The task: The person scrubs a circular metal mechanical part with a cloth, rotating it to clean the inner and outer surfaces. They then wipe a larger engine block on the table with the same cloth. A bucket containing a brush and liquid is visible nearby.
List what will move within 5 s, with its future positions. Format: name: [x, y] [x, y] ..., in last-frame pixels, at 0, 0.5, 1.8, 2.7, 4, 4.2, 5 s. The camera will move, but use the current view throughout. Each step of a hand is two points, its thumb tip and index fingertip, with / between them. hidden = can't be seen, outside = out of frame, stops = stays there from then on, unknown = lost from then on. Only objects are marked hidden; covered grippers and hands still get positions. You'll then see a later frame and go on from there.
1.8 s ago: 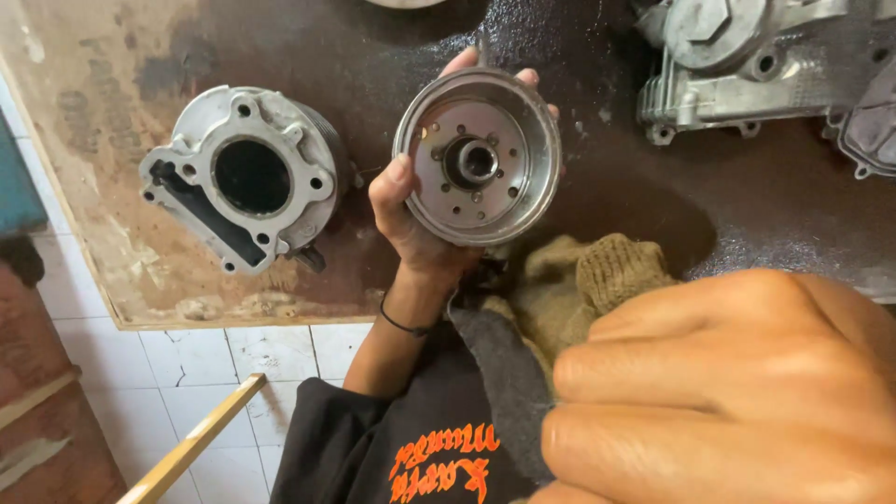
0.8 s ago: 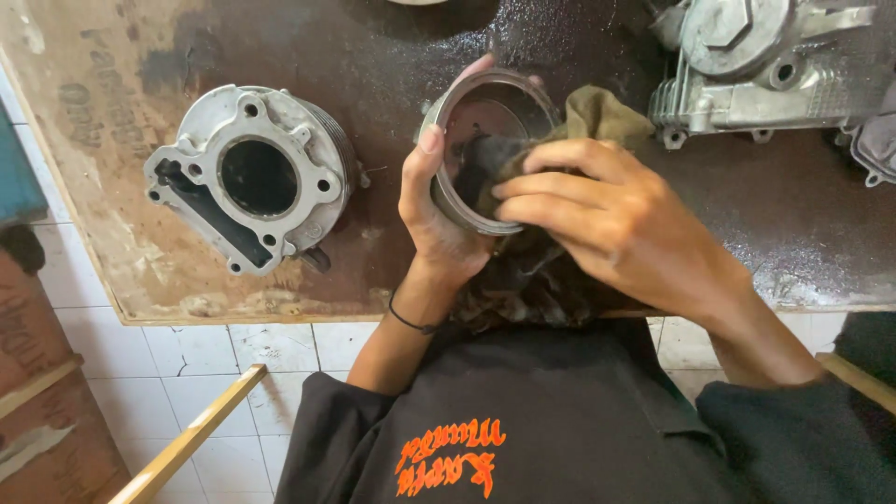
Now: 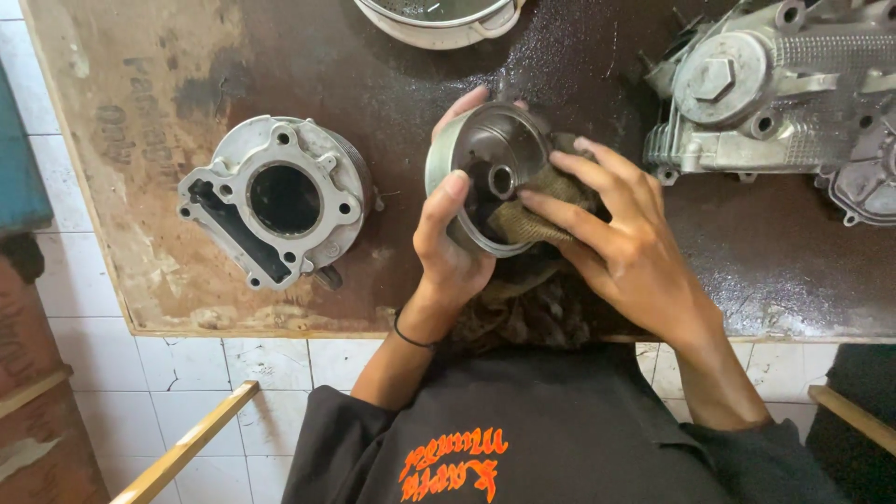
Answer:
round metal flywheel rotor: [493, 179] [500, 183] [512, 195] [526, 194] [535, 201] [555, 213] [555, 199]
olive and dark grey cloth: [543, 204] [546, 216] [564, 173] [532, 268] [543, 269] [533, 280] [537, 275]
left hand: [458, 183]/[482, 98] [531, 221]/[485, 116] [530, 209]/[541, 122] [505, 199]/[538, 149] [586, 196]/[594, 160] [596, 208]/[610, 173] [589, 194]/[605, 161]
right hand: [548, 242]/[529, 199] [533, 253]/[528, 234] [559, 227]/[564, 183] [544, 255]/[531, 230] [584, 221]/[596, 215] [562, 246]/[564, 240] [579, 233]/[580, 217]

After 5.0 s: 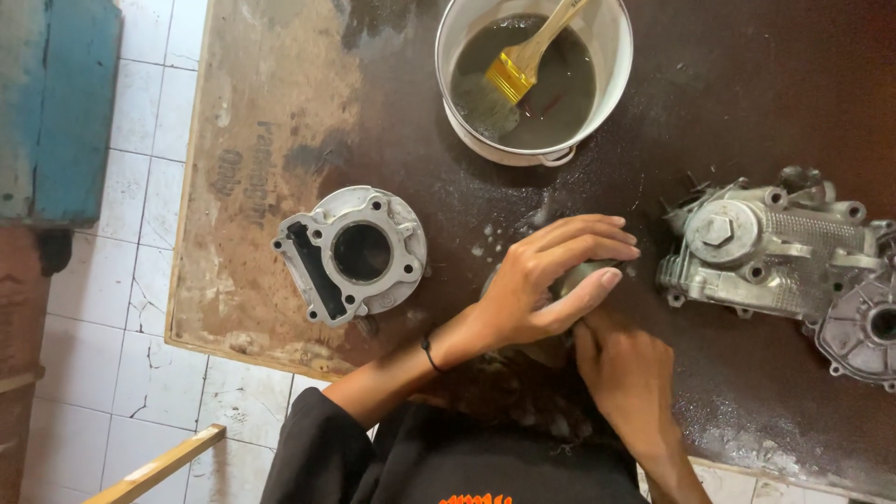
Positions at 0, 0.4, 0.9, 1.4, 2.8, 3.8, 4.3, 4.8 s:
round metal flywheel rotor: [585, 277] [580, 276] [586, 276] [585, 285] [578, 295] [575, 287] [577, 276] [576, 279]
olive and dark grey cloth: [549, 350] [558, 347] [535, 354] [546, 355] [618, 327] [631, 300] [559, 328] [570, 305]
left hand: [612, 277]/[626, 256] [604, 294]/[620, 251] [595, 299]/[611, 245] [596, 312]/[611, 250] [590, 321]/[610, 260] [581, 306]/[600, 248] [563, 298]/[591, 246] [561, 311]/[590, 248]
right hand: [590, 320]/[592, 307] [594, 311]/[599, 304] [571, 332]/[573, 319] [560, 330]/[562, 325] [583, 311]/[595, 289] [608, 306]/[649, 281] [571, 335]/[563, 314] [574, 309]/[570, 278]

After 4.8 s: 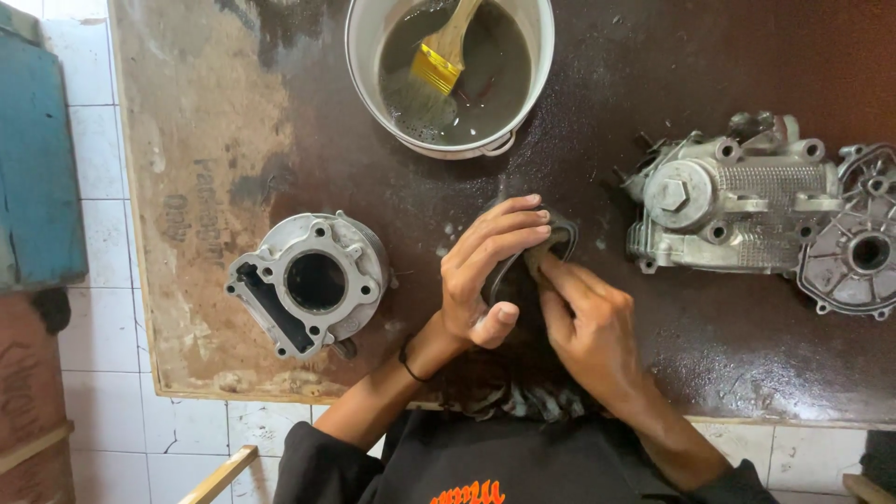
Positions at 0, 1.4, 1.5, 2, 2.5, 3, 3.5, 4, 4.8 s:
round metal flywheel rotor: [526, 266] [528, 282] [527, 281] [525, 283] [519, 289] [518, 276] [518, 277] [522, 275] [531, 260]
olive and dark grey cloth: [538, 287] [555, 300] [551, 305] [548, 306] [541, 328] [552, 301] [550, 308] [534, 350] [531, 332]
left hand: [513, 304]/[540, 230] [534, 313]/[553, 239] [532, 308]/[550, 236] [536, 316]/[556, 243] [533, 313]/[556, 245] [530, 300]/[551, 234] [532, 302]/[553, 238] [531, 299]/[554, 239] [518, 298]/[545, 232]
right hand: [542, 290]/[534, 259] [564, 288]/[554, 264] [568, 293]/[560, 265] [553, 318]/[554, 302] [547, 318]/[537, 296] [559, 286]/[550, 259] [564, 294]/[557, 266] [551, 318]/[552, 307] [544, 321]/[527, 290]

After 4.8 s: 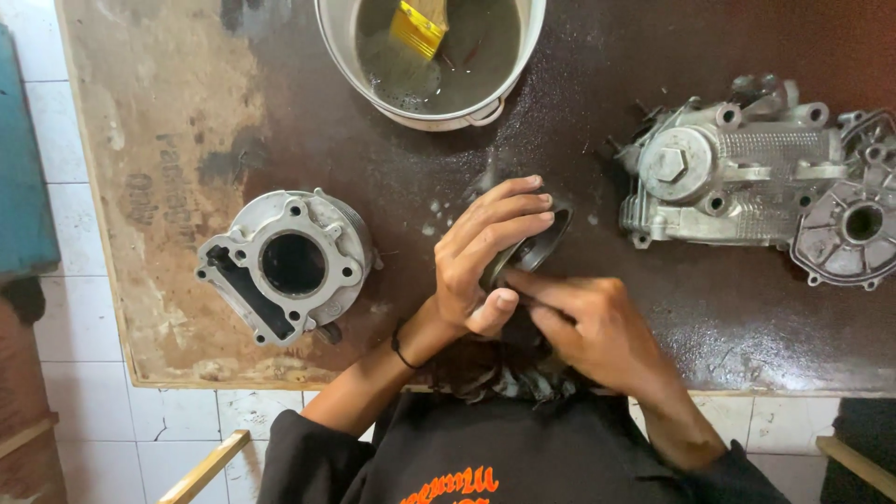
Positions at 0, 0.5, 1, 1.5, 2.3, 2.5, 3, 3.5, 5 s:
round metal flywheel rotor: [528, 246] [520, 241] [502, 231] [494, 245] [488, 228] [488, 228] [488, 228] [487, 221] [477, 263]
olive and dark grey cloth: [525, 315] [538, 282] [541, 279] [578, 273] [537, 273] [513, 272] [500, 239] [498, 241] [559, 276]
left hand: [514, 286]/[541, 213] [502, 264]/[531, 199] [486, 221]/[490, 178] [507, 257]/[494, 205] [456, 299]/[447, 274] [448, 261]/[420, 227] [474, 279]/[459, 237] [442, 256]/[425, 210] [523, 362]/[517, 339]
right hand: [538, 303]/[521, 271] [551, 270]/[538, 227] [570, 306]/[562, 273] [611, 271]/[639, 225] [599, 255]/[620, 209] [561, 263]/[585, 203] [494, 288]/[497, 227] [487, 264]/[485, 232] [579, 274]/[588, 260]

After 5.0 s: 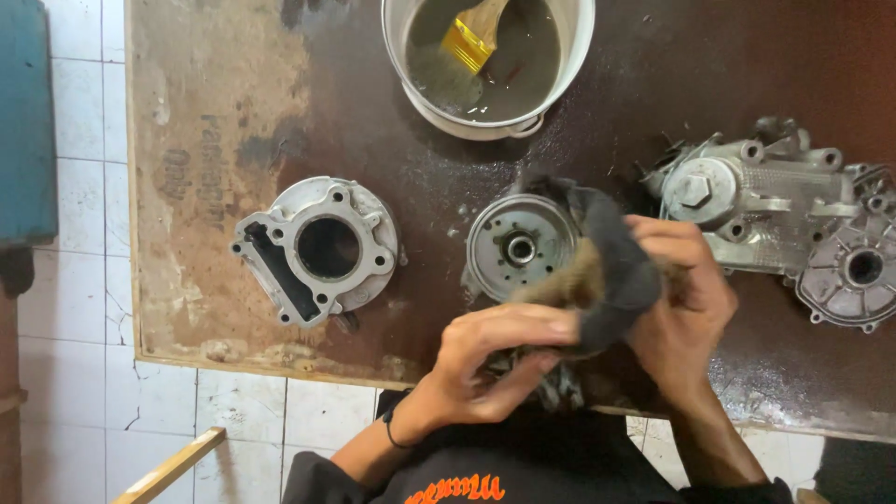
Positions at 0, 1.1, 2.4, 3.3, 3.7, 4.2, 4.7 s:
round metal flywheel rotor: [521, 249] [533, 244] [534, 246] [534, 248] [539, 242] [540, 247] [541, 253]
olive and dark grey cloth: [595, 273] [552, 281] [566, 291] [572, 284] [579, 268] [580, 239] [578, 239]
left hand: [555, 351]/[558, 323] [552, 302]/[519, 189] [558, 297]/[521, 190] [557, 298]/[526, 192] [547, 300]/[530, 185] [550, 285]/[538, 172] [539, 301]/[572, 188]
right hand: [610, 276]/[619, 264] [545, 316]/[550, 290] [579, 314]/[582, 291] [585, 312]/[577, 285] [570, 295]/[589, 261] [587, 242]/[602, 215] [581, 250]/[597, 223]

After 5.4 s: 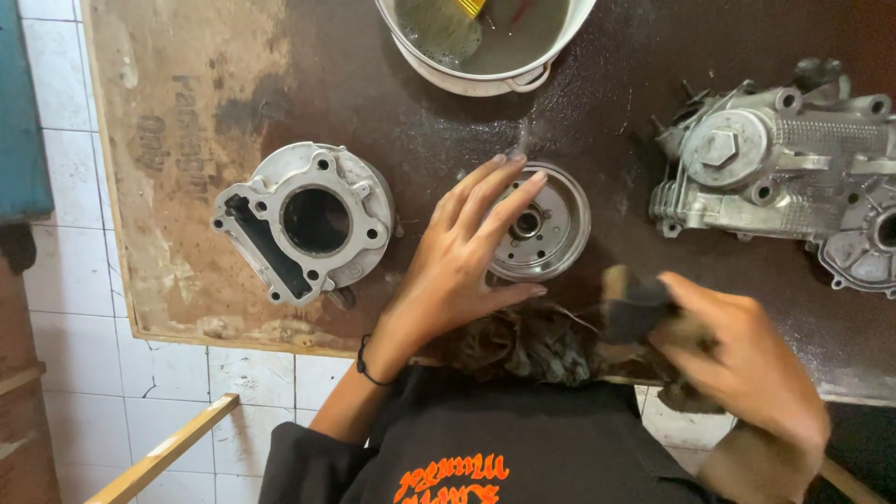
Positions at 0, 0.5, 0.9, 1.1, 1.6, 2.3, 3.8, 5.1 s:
round metal flywheel rotor: [532, 221] [532, 223] [532, 223] [537, 225] [534, 225] [530, 222] [536, 226] [518, 239]
olive and dark grey cloth: [651, 322] [649, 266] [596, 255] [579, 289] [586, 279] [596, 258] [599, 262] [568, 181]
left hand: [542, 288]/[538, 177] [538, 292]/[541, 276] [526, 286]/[525, 266] [511, 290]/[523, 268] [516, 285]/[523, 268] [541, 289]/[543, 269] [514, 283]/[517, 270] [541, 271]/[459, 195]
right hand: [667, 342]/[654, 289] [659, 282]/[660, 245] [608, 285]/[598, 251] [603, 295]/[590, 266] [600, 292]/[585, 262] [607, 290]/[586, 261] [611, 266]/[585, 265] [516, 220]/[489, 190]

